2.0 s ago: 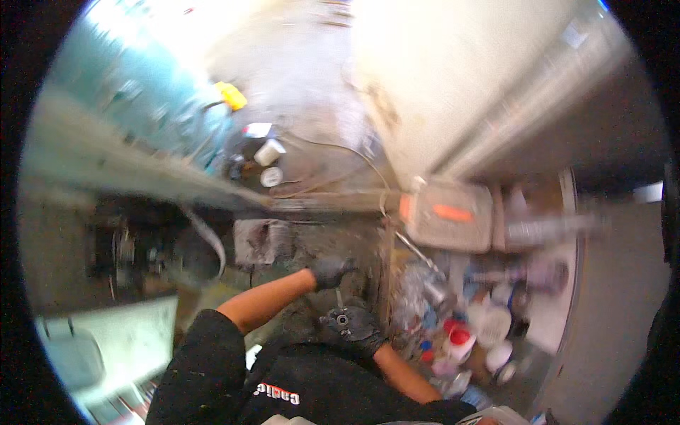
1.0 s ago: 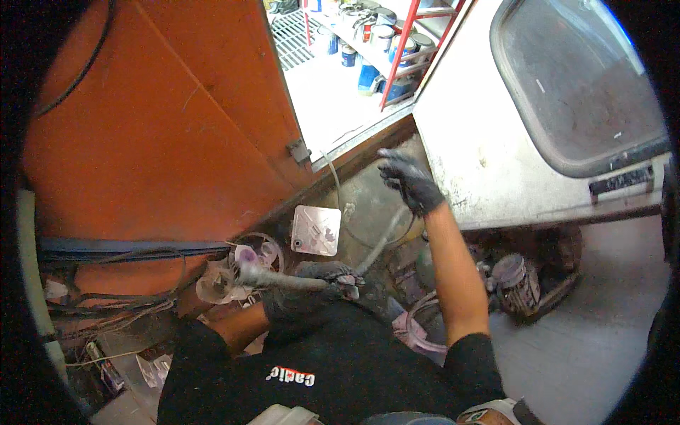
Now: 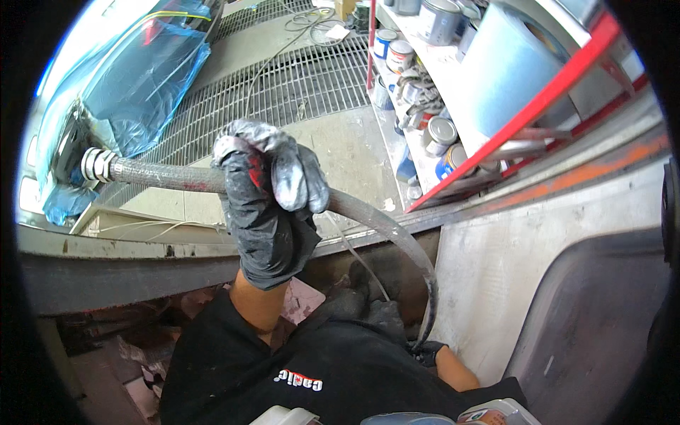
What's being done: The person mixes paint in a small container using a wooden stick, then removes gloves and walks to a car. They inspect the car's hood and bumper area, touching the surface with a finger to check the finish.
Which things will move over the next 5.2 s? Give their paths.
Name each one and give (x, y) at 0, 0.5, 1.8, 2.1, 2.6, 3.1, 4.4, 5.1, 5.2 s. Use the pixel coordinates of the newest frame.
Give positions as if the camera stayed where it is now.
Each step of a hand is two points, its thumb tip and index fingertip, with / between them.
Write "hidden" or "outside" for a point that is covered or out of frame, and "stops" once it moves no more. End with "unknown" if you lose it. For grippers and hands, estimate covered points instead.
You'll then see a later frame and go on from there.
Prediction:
grey air hose: (356, 209) (332, 202) (260, 167) (260, 167) (260, 167) hidden hidden hidden hidden
orange-red screw cap: (256, 175) (246, 200) hidden hidden hidden hidden (232, 327) (294, 294) (293, 295)
left hand: (223, 155)/(266, 141) (241, 203)/(256, 200) (329, 195)/(337, 197) (308, 242)/(311, 242) (298, 327)/(299, 320) (284, 400)/(280, 392) outside outside/(274, 424) (270, 423)/(273, 422)
right hand: (412, 349)/(406, 349) (356, 170)/(344, 181) (336, 204)/(334, 191) (336, 240)/(328, 248) (268, 298)/(274, 308) (235, 328)/(231, 338) (236, 330)/(233, 325) (291, 298)/(294, 292) (291, 299)/(294, 294)

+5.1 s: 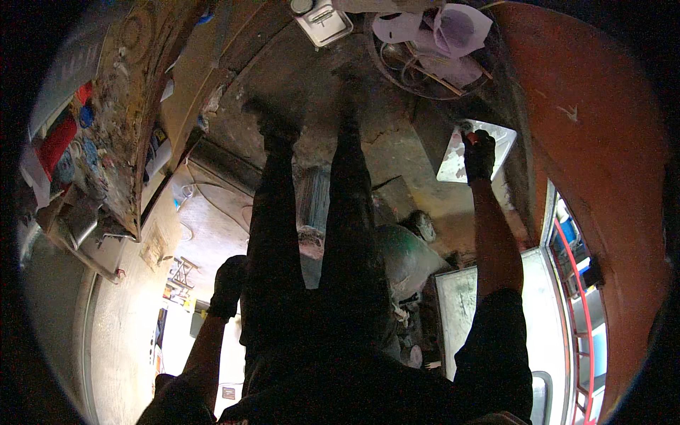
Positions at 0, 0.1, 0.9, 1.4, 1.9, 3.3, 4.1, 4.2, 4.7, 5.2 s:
orange-red screw cap: (472, 137) (470, 138) (478, 139) (443, 157) (329, 216) stops
blue screw cap: (86, 116) (86, 116) (86, 116) (86, 116) (115, 86) hidden hidden hidden hidden hidden
red screw cap: (84, 92) (84, 92) (84, 92) (84, 92) (84, 92) (84, 92) (84, 92) (84, 92) (155, 30) (78, 59)
left hand: (244, 268)/(247, 262) (248, 266)/(250, 260) (257, 267)/(256, 259) (243, 254)/(243, 247) (248, 253)/(249, 248) (210, 233)/(219, 229) (220, 231)/(227, 226) (211, 234)/(218, 231) (219, 251)/(226, 243) (216, 256)/(223, 247)
right hand: (464, 135)/(473, 135) (463, 135)/(471, 137) (465, 147)/(463, 139) (123, 117)/(115, 96) (138, 64)/(125, 57) unknown

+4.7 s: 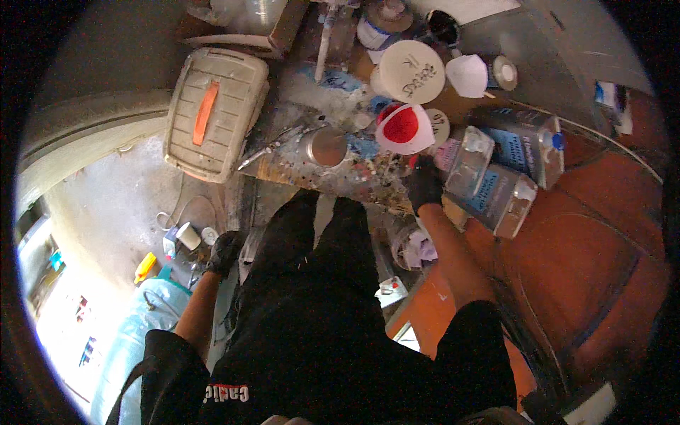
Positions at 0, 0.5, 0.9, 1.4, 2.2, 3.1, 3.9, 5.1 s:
red screw cap: (414, 161) (447, 181) (486, 137) (480, 140) stops
white screw cap: (361, 120) (361, 120) (361, 120) (361, 120) (357, 104) (478, 148) (526, 191) (534, 191)
red-stained cup with paper strainer: (402, 125) (402, 125) (402, 125) (402, 125) (402, 125) (402, 125) (402, 125) (375, 137)
left hand: (240, 239)/(240, 236) (242, 243)/(242, 239) (247, 240)/(245, 237) (251, 242)/(252, 242) (252, 241)/(256, 240) (252, 233)/(253, 230) (244, 223)/(245, 225) (219, 240)/(220, 240)
right hand: (410, 172)/(415, 160) (431, 180)/(439, 172) (480, 146)/(492, 130) (475, 148)/(486, 132) (361, 119)/(359, 108) (472, 148)/(480, 127) (522, 192)/(531, 185) (387, 125)/(392, 121)

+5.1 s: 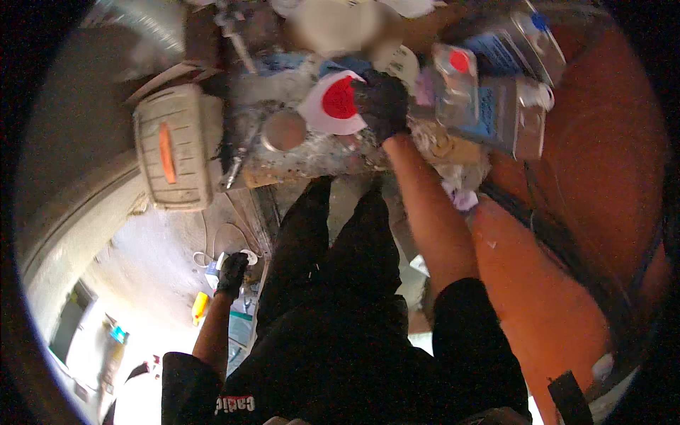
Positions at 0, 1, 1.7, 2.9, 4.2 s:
red-stained cup with paper strainer: (338, 101) (478, 267) (463, 268) (468, 223) (471, 207)
left hand: (244, 258)/(246, 257) (425, 248)/(431, 226) (422, 254)/(424, 240) (333, 237)/(338, 238) (330, 251)/(332, 252)
right hand: (353, 85)/(358, 78) (462, 261)/(460, 252) (455, 262)/(457, 251) (449, 215)/(450, 214) (460, 193)/(463, 189)

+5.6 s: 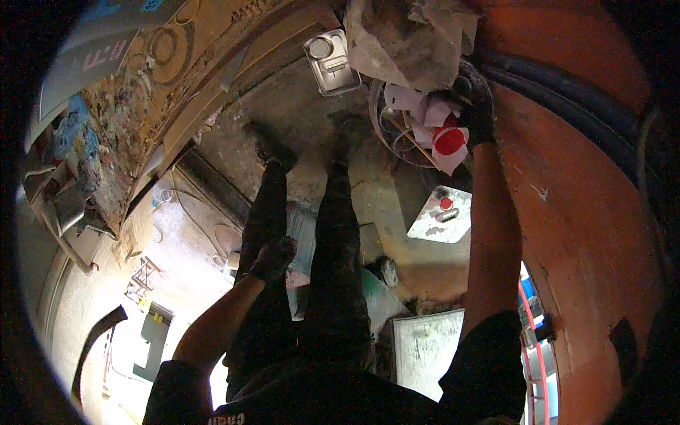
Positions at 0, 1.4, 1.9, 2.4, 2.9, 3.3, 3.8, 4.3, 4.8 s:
small mixing cup with wooden stick: hidden (202, 164) (197, 165) (422, 222) (474, 205) (477, 196) (490, 133) (461, 151) (228, 203)
blue paper rag: hidden (61, 233) (100, 227) (325, 242) (446, 122) (451, 187) (501, 118) (501, 118) hidden
left hand: (293, 249)/(292, 246) (292, 222)/(298, 220) (187, 182)/(194, 161) (358, 163)/(359, 157) (413, 109)/(396, 85) (428, 142)/(430, 121) (432, 122)/(436, 107) (423, 116)/(426, 107) (303, 189)/(308, 182)

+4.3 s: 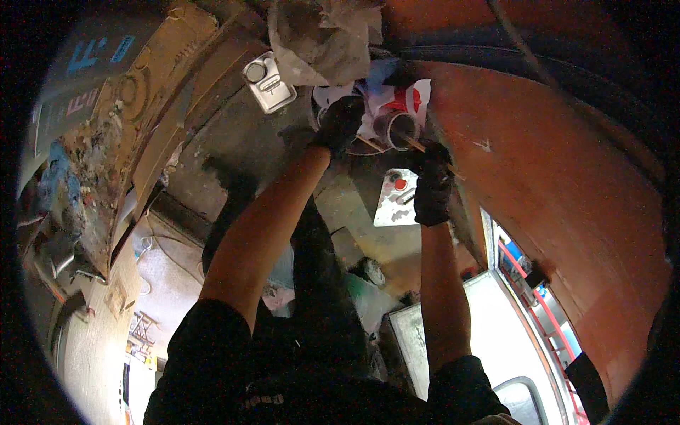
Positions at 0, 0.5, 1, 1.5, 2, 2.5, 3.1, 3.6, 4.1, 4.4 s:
small mixing cup with wooden stick: (398, 130) (197, 181) (58, 181) (52, 194) (49, 190) stops
left hand: (361, 111)/(362, 102) (270, 202)/(273, 195) (232, 233)/(235, 224) (211, 224)/(214, 213) (215, 236)/(222, 228) (215, 245)/(218, 235) (71, 307)/(72, 282) unknown
right hand: (423, 160)/(422, 145) (279, 181)/(265, 160) (73, 140)/(73, 133) (62, 156)/(70, 147) (53, 149)/(61, 145) (65, 154)/(66, 143) (76, 291)/(76, 265) unknown

